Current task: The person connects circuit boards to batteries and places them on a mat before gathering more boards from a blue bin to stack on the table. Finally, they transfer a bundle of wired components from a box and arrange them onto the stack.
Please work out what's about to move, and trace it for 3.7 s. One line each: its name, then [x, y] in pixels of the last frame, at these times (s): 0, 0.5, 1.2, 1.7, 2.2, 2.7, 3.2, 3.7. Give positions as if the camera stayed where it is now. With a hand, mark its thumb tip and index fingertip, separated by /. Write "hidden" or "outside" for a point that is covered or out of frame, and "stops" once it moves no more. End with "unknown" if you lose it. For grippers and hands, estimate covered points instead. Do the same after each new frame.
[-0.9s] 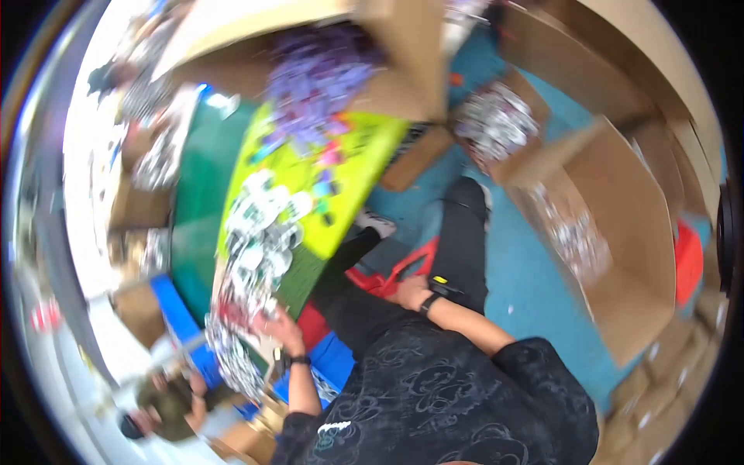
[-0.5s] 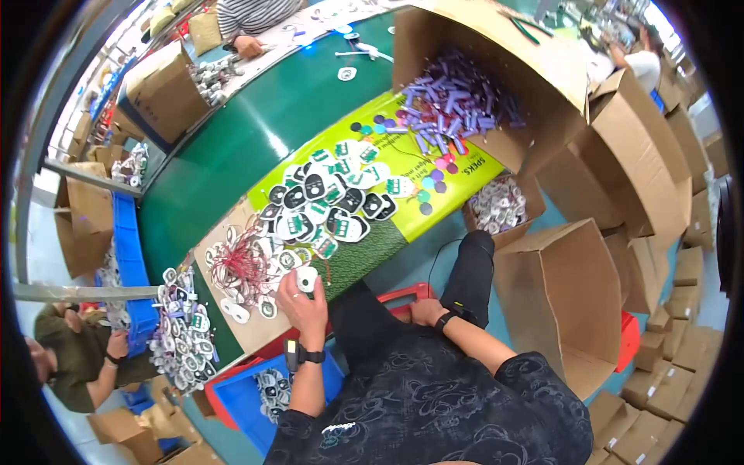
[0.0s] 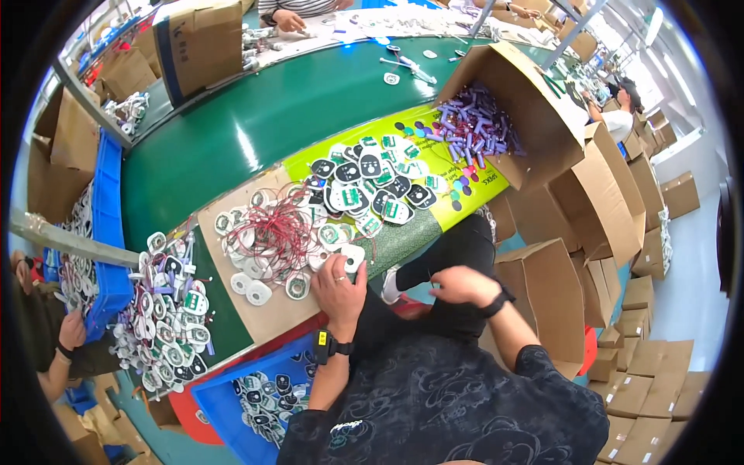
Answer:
white round component with red wire: [351, 257] [357, 256] [415, 282] [419, 272] [423, 261] [429, 263] stops
left hand: [361, 264]/[343, 257] [363, 268]/[355, 260] [370, 280]/[374, 282] [397, 239]/[412, 242] [408, 241]/[408, 235] [413, 248]/[413, 248] [408, 264]/[411, 263] [432, 295]/[430, 295]
right hand: [433, 293]/[434, 285] [571, 213]/[572, 203] [395, 253]/[388, 266] [447, 277]/[436, 278] [432, 242]/[427, 246] [434, 254]/[427, 246] [471, 261]/[471, 257] [425, 318]/[420, 320]

